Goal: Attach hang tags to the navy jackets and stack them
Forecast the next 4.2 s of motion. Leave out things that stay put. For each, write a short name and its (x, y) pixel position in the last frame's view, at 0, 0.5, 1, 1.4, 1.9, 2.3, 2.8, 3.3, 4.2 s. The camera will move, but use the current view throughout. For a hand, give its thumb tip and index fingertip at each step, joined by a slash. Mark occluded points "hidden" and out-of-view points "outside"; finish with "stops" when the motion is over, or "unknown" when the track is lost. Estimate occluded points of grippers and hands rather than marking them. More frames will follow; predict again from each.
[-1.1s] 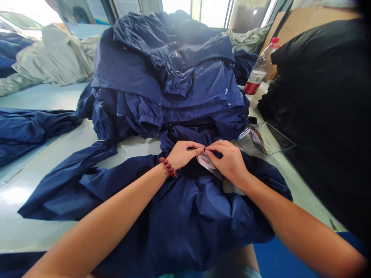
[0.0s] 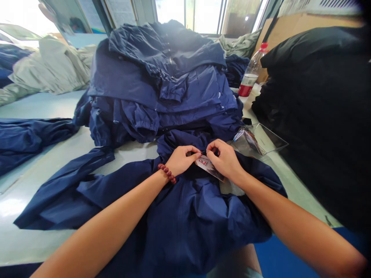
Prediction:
navy hooded jacket: (183, 212) (183, 212) (183, 212) (184, 213) (184, 214) (185, 212) (181, 200) (181, 201) (178, 188)
left hand: (202, 154)/(201, 156) (202, 155)/(201, 155) (203, 156)/(203, 159) (199, 156)/(198, 159) (198, 157)/(199, 161) (200, 155)/(200, 156) (171, 154)/(156, 160) (164, 136)/(165, 140) (162, 140)/(161, 142)
right hand: (209, 152)/(208, 153) (208, 149)/(208, 151) (203, 151)/(204, 160) (202, 152)/(205, 162) (199, 158)/(204, 168) (201, 160)/(207, 170) (208, 152)/(219, 159) (213, 140)/(210, 146) (201, 146)/(201, 142)

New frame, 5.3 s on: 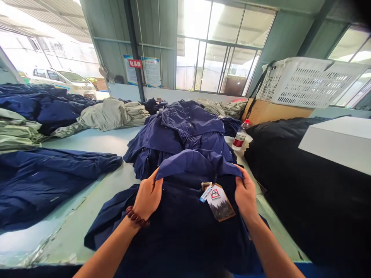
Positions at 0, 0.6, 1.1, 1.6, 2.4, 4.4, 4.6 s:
navy hooded jacket: (188, 220) (178, 152) (185, 144) (191, 139) stops
printed hang tag bundle: (219, 202) (216, 147) (208, 125) (203, 114) stops
navy hooded jacket: (49, 179) (49, 179) (49, 179) (49, 179) (69, 186) hidden hidden
right hand: (236, 176)/(233, 165) (222, 109)/(218, 107) (193, 118)/(200, 111) (131, 199)/(131, 180) (112, 220)/(122, 199) unknown

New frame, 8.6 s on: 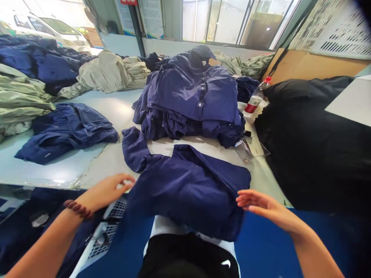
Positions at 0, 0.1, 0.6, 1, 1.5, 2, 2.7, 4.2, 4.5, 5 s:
navy hooded jacket: (188, 189) (192, 189) (196, 194) (191, 205) (192, 184) (194, 189) (200, 183) (195, 194) (197, 187) (198, 183)
right hand: (247, 204)/(238, 192) (244, 186)/(243, 175) (248, 173)/(248, 169) (217, 195)/(215, 181) (241, 168)/(233, 169) (216, 180)/(219, 176) (225, 158)/(226, 159) (210, 173)/(211, 173) (207, 166)/(209, 157) (244, 143)/(253, 138)

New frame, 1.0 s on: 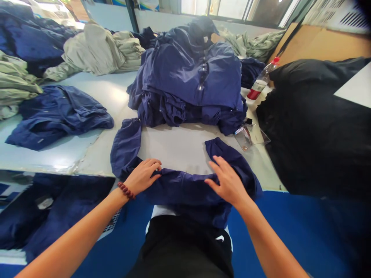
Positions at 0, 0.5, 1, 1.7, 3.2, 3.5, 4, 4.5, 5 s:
navy hooded jacket: (188, 189) (189, 169) (191, 175) (197, 168) (192, 179) (194, 173) (196, 169) stops
left hand: (160, 175)/(159, 173) (150, 146)/(153, 147) (170, 157)/(165, 160) (177, 140)/(176, 146) (185, 159)/(184, 149) (190, 159)/(190, 144) (187, 145)/(185, 136) stops
right hand: (214, 180)/(212, 167) (240, 152)/(232, 154) (213, 166)/(217, 162) (224, 143)/(225, 145) (208, 160)/(208, 159) (205, 153)/(207, 144) (244, 130)/(253, 125) (249, 130)/(247, 126) (252, 129)/(252, 126)

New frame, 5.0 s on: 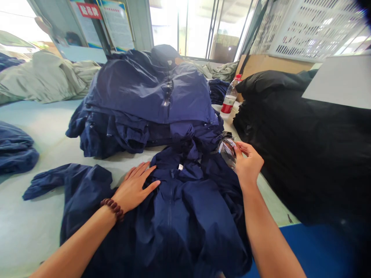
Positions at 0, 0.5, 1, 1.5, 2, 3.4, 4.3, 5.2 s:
printed hang tag bundle: (230, 150) (253, 142) (185, 170) (179, 170) (179, 177) (183, 182) (200, 189) (202, 198)
left hand: (158, 181)/(155, 167) (159, 182)/(155, 167) (162, 187)/(158, 170) (178, 164)/(181, 168) (183, 176)/(182, 170) (182, 177)/(185, 174) (182, 178)/(177, 187) (174, 177)/(175, 179)
right hand: (238, 147)/(236, 143) (265, 148)/(265, 146) (189, 154)/(186, 150) (188, 158)/(188, 155) (181, 164)/(184, 156) (186, 158)/(186, 159) (186, 167)/(187, 159) (183, 176)/(179, 167)

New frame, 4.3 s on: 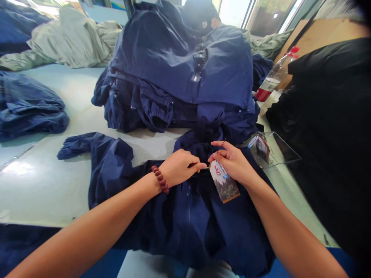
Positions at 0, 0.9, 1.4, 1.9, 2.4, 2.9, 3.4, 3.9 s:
printed hang tag bundle: (224, 181) (229, 193) (228, 197) (229, 199) (228, 200) (227, 197) stops
left hand: (205, 166)/(198, 173) (194, 162)/(195, 165) (196, 165)/(198, 166) (198, 170)/(198, 169) (195, 166)/(199, 166) (192, 167)/(196, 170) (186, 168)/(197, 171) (189, 170)/(194, 172)
right hand: (211, 155)/(211, 146) (210, 165)/(203, 154) (204, 171)/(199, 160) (205, 174)/(197, 163) (203, 175)/(197, 165) (203, 173)/(200, 164) (202, 172)/(202, 167) (202, 172)/(202, 167)

